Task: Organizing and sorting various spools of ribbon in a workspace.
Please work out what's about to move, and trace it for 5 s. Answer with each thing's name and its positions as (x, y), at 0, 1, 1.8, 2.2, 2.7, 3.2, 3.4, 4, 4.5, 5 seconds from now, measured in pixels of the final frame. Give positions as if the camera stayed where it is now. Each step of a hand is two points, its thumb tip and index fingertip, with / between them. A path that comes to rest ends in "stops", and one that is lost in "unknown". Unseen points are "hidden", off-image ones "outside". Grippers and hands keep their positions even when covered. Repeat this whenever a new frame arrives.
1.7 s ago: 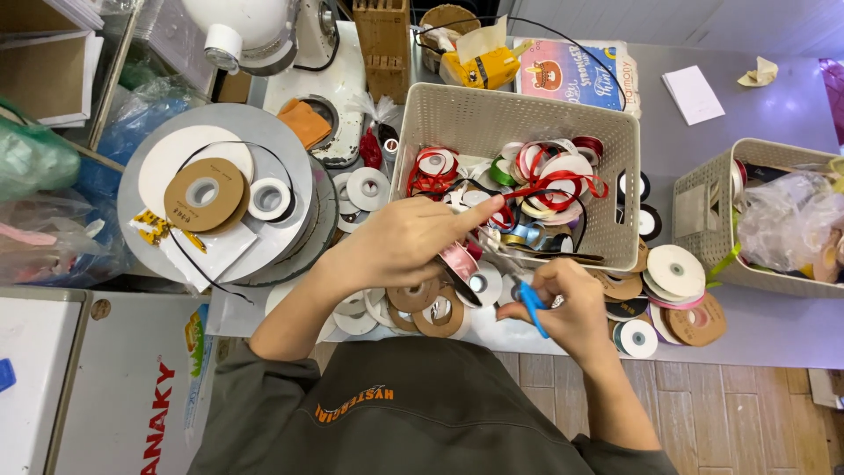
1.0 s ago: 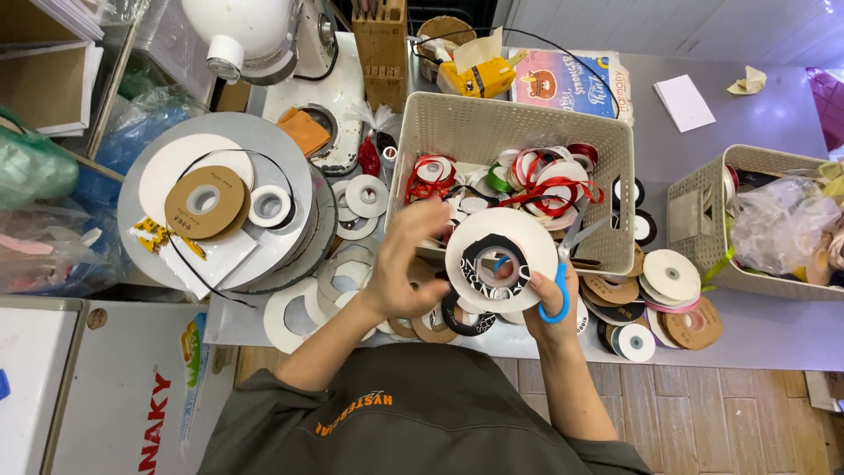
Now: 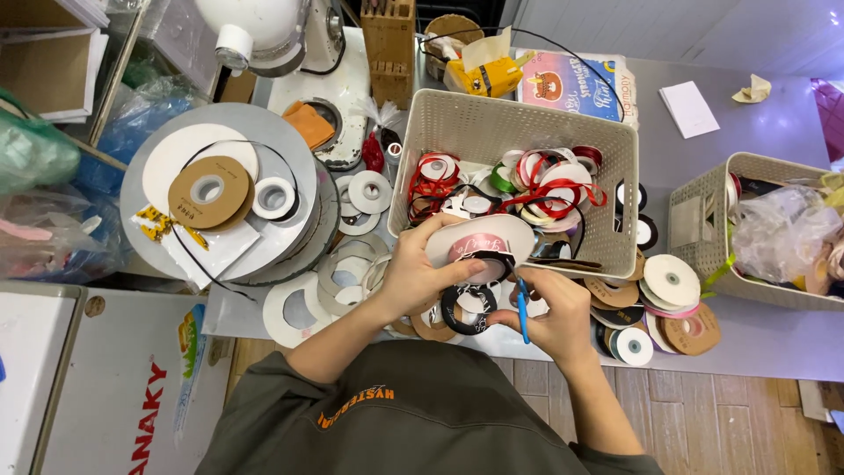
blue-handled scissors: (521, 298) (524, 296) (529, 294) (532, 293) (529, 286) (530, 274) (526, 280) (524, 280) (496, 281) (495, 272)
pink printed ribbon spool: (480, 253) (490, 253) (495, 250) (494, 250) (502, 238) (500, 232) (487, 232) (484, 242) (458, 197) (462, 216)
left hand: (481, 268)/(474, 233) (479, 271)/(478, 228) (483, 257)/(498, 223) (485, 254)/(503, 221) (467, 261)/(507, 207) (469, 233)/(490, 215) (458, 221)/(482, 205) (462, 234)/(484, 218) (426, 224)/(439, 166) (433, 222)/(446, 194)
right hand: (486, 318)/(514, 275) (503, 328)/(505, 281) (499, 325)/(514, 291) (503, 321)/(517, 285) (498, 311)/(506, 282) (509, 306)/(508, 271) (505, 310)/(510, 283) (493, 311)/(510, 286) (464, 306)/(475, 239) (462, 291)/(480, 259)

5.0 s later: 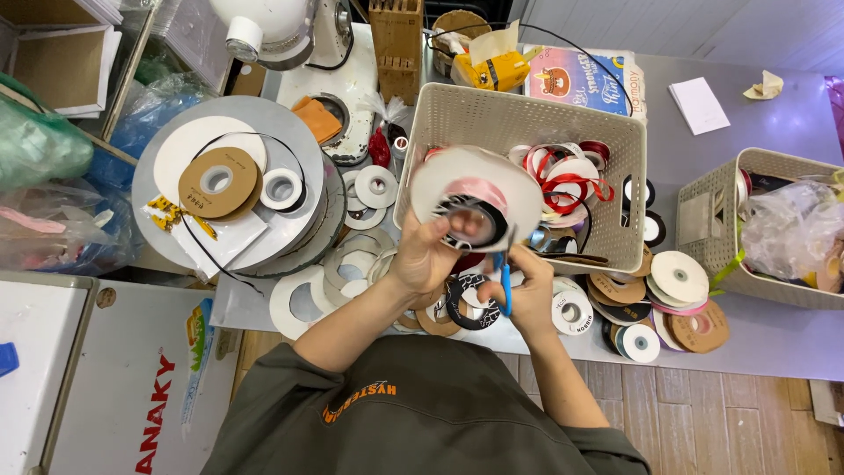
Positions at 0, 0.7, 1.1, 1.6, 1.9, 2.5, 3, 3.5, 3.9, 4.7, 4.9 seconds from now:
blue-handled scissors: (504, 270) (510, 271) (528, 277) (531, 284) (527, 284) (523, 292) (517, 291) (543, 289) (541, 293) (535, 287) (533, 290)
pink printed ribbon spool: (471, 214) (477, 225) (493, 235) (489, 249) (479, 254) (464, 266) (461, 258) (509, 247) (490, 253) (484, 254) (483, 258)
left hand: (442, 219)/(455, 192) (449, 233)/(467, 190) (470, 245)/(467, 205) (470, 263)/(470, 228) (458, 261)/(462, 223) (451, 281)/(460, 242) (448, 279)/(463, 223) (470, 273)/(477, 211) (452, 261)/(466, 217) (448, 251)/(456, 214) (456, 257)/(465, 220)
right hand: (470, 289)/(488, 258) (485, 295)/(491, 268) (513, 305)/(504, 248) (523, 324)/(527, 217) (504, 312)/(530, 245) (503, 327)/(520, 254) (492, 318)/(513, 256) (531, 320)/(553, 210) (530, 335)/(534, 216) (518, 322)/(536, 251) (512, 330)/(533, 250)

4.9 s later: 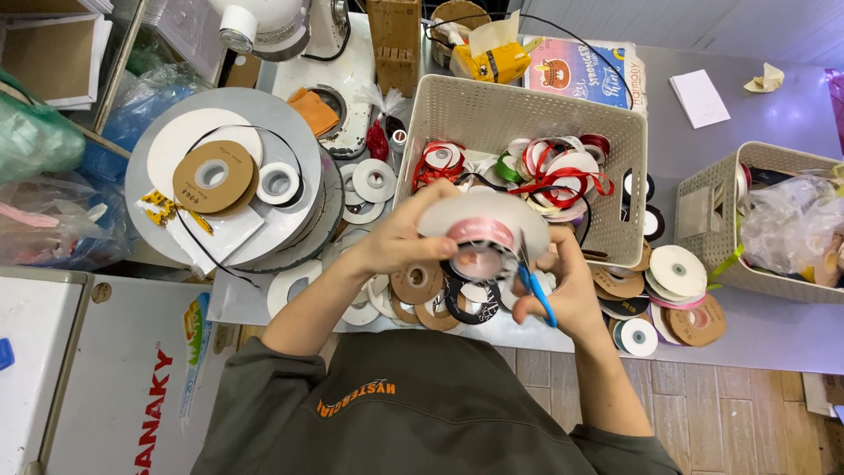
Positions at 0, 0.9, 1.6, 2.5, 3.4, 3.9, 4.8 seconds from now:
blue-handled scissors: (531, 278) (517, 293) (515, 271) (531, 281) stops
pink printed ribbon spool: (481, 245) (461, 259) (491, 220) (496, 239) (493, 249) (490, 260) (495, 237)
white cardboard ring: hidden hidden (516, 194) (512, 207) (506, 209) (506, 216) (515, 206)
left hand: (454, 245)/(462, 208) (451, 250)/(465, 218) (489, 234)/(491, 198) (488, 245)/(480, 209) (488, 257)/(475, 226) (479, 270)/(474, 240) (477, 238)/(471, 201)
right hand: (510, 318)/(531, 239) (494, 317)/(511, 263) (489, 293)/(525, 222) (518, 307)/(531, 218) (515, 312)/(540, 253) (513, 320)/(533, 263) (521, 321)/(535, 225)

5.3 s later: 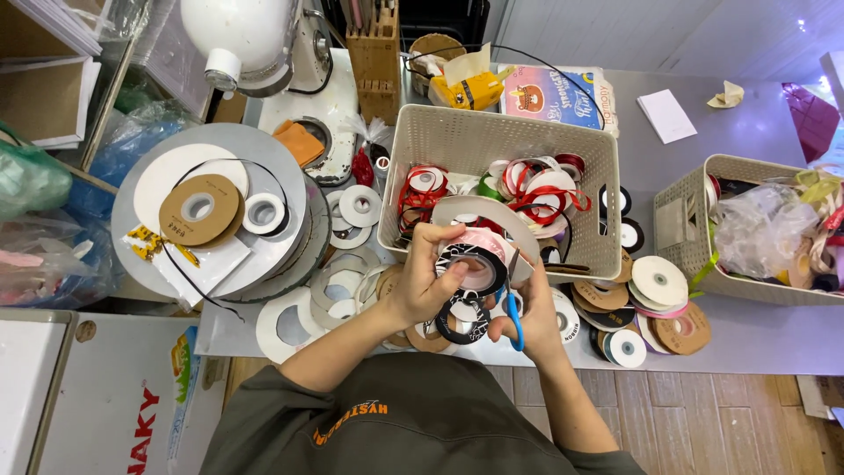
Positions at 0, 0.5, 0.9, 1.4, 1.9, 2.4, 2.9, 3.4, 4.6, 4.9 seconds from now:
blue-handled scissors: (510, 303) (517, 306) (509, 309) (503, 309) (475, 305) (417, 294) (413, 290) hidden hidden hidden
pink printed ribbon spool: (475, 261) (482, 270) (465, 278) (446, 280) (426, 286) (371, 212) (406, 222) (460, 256) (626, 332) (630, 340)
white cardboard ring: (489, 226) (495, 233) (479, 244) (467, 252) (445, 257) (390, 289) (385, 298) (385, 298) (385, 298) hidden
left hand: (461, 266)/(453, 231) (472, 277)/(468, 244) (455, 281)/(464, 244) (446, 278)/(453, 245) (430, 287)/(439, 262) (389, 235)/(371, 192) (430, 235)/(404, 189) (451, 252)/(447, 241) (480, 308)/(487, 298) (443, 230)/(446, 221)
right hand: (495, 342)/(507, 241) (502, 339)/(509, 245) (488, 341)/(503, 270) (488, 336)/(502, 284) (462, 331)/(466, 274) (399, 319)/(413, 269) (418, 290)/(425, 263) (480, 289)/(479, 269) (635, 325)/(674, 329) (569, 215)/(575, 207)

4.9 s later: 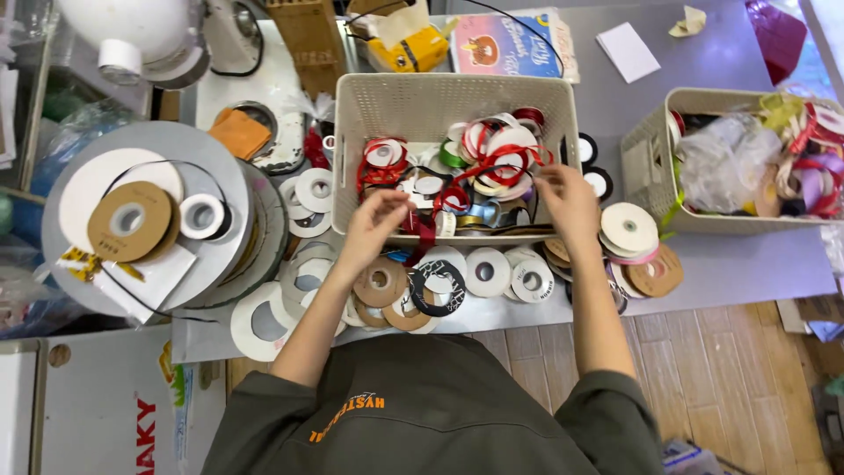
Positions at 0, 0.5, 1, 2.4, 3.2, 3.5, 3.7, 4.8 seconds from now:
red ribbon spool: (510, 152) (513, 148) (489, 137) (441, 163) (426, 172) (397, 213) (418, 177) (421, 202)
left hand: (405, 212)/(409, 201) (384, 201)/(390, 191) (400, 198)/(403, 177) (419, 194)/(399, 165) (395, 190)/(380, 169) (405, 193)/(400, 181) (393, 188)/(389, 174) (404, 193)/(400, 183)
right hand: (537, 180)/(544, 170) (524, 162)/(522, 151) (513, 143)/(521, 131) (468, 173)/(473, 138) (446, 176)/(454, 149) (427, 211)/(427, 177) (456, 181)/(460, 160) (461, 194)/(465, 169)

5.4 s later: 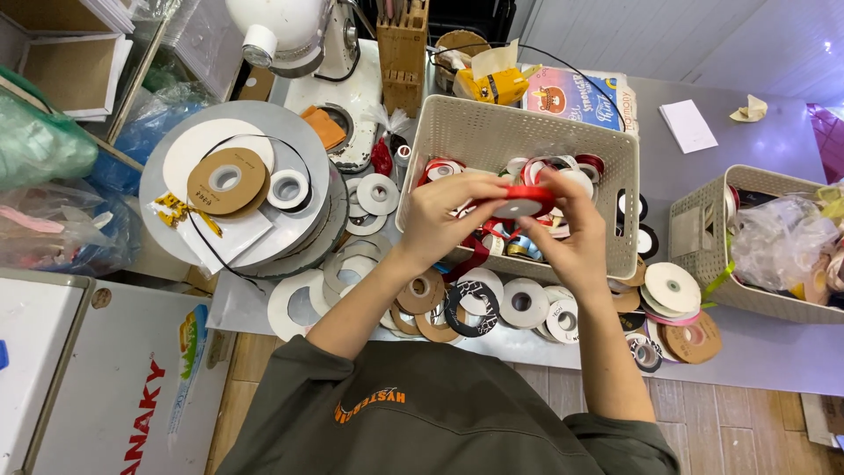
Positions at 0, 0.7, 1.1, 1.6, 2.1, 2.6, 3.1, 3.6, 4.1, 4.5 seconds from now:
red ribbon spool: (520, 202) (514, 223) (521, 225) (615, 198) (783, 187) (590, 217) (540, 229) (517, 230) (547, 218) (563, 229)
left hand: (498, 199)/(497, 184) (503, 217)/(502, 206) (495, 211)/(494, 199) (461, 227)/(461, 214) (271, 155)/(259, 153) (538, 235)/(543, 193) (520, 225)/(527, 209) (504, 223)/(508, 207) (501, 227)/(499, 211) (484, 221)/(490, 212)
right hand: (529, 214)/(560, 167) (511, 231)/(516, 202) (522, 231)/(526, 194) (617, 201)/(641, 166) (799, 193)/outside (598, 225)/(589, 188) (562, 230)/(566, 199) (530, 238)/(537, 203) (561, 222)/(573, 212) (576, 232)/(593, 196)

